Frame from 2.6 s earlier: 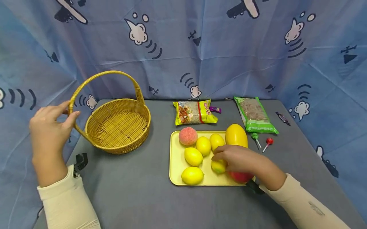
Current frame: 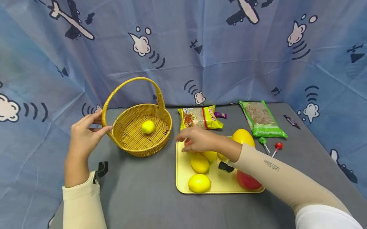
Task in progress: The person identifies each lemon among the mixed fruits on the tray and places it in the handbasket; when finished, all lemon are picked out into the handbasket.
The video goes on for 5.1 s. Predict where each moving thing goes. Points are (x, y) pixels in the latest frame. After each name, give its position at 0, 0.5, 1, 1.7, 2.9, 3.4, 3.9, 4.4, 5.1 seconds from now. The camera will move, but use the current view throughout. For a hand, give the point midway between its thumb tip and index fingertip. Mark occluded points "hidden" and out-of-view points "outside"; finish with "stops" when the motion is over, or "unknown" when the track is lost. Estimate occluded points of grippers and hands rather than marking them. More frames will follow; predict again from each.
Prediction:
yellow lemon: (199, 183) (199, 183) (195, 184) (182, 166) (156, 133) (145, 143) stops
right hand: (185, 146) (203, 175) (202, 184) (190, 166) (164, 133) (172, 135) (192, 147) (204, 158) (202, 168)

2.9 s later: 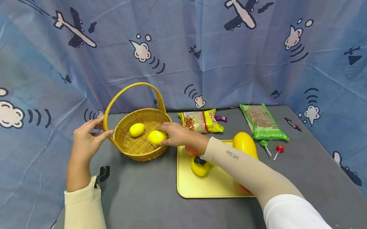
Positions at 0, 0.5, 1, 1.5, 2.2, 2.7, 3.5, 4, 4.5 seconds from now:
yellow lemon: (157, 137) (146, 147) stops
yellow lemon: (200, 167) (200, 167) (200, 167) (200, 167) (198, 172) (196, 174) (186, 171) (179, 157) (175, 149)
right hand: (164, 137) (172, 138) (192, 150) (204, 160) (203, 171) (202, 172) (193, 168) (186, 157) (182, 150)

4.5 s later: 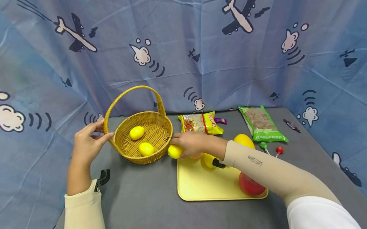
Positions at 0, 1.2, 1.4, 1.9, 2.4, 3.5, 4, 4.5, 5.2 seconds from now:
yellow lemon: (175, 151) (167, 146) (162, 141) (159, 144) (159, 140) stops
right hand: (182, 152) (173, 146) (167, 142) (169, 141) (187, 142) (230, 148) (229, 152) stops

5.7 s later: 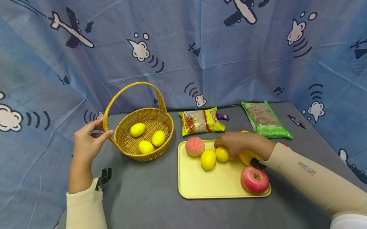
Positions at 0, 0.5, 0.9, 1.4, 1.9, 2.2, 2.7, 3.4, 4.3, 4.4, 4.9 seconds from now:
yellow lemon: (222, 153) (222, 153) (222, 153) (217, 146) (191, 136) (171, 130) (152, 129) (146, 137) stops
right hand: (230, 152) (229, 152) (229, 152) (224, 147) (197, 137) (178, 131) (159, 129) (168, 132) (200, 149) (203, 151) (209, 160)

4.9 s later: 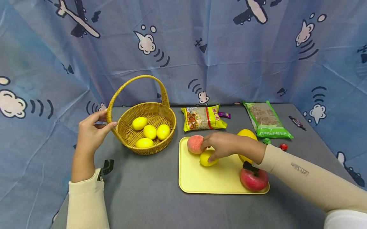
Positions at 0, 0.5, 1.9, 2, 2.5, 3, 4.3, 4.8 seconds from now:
yellow lemon: (209, 158) (208, 159) (210, 161) (210, 161) (210, 162) (207, 157) (202, 152) (203, 152)

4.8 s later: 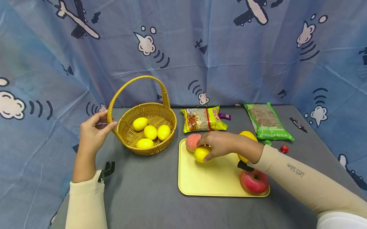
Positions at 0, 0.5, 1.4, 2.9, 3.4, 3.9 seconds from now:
yellow lemon: (202, 154) (203, 155) (205, 155) (206, 158) (208, 160) (184, 138)
right hand: (207, 154) (207, 155) (208, 155) (210, 158) (213, 160) (193, 141)

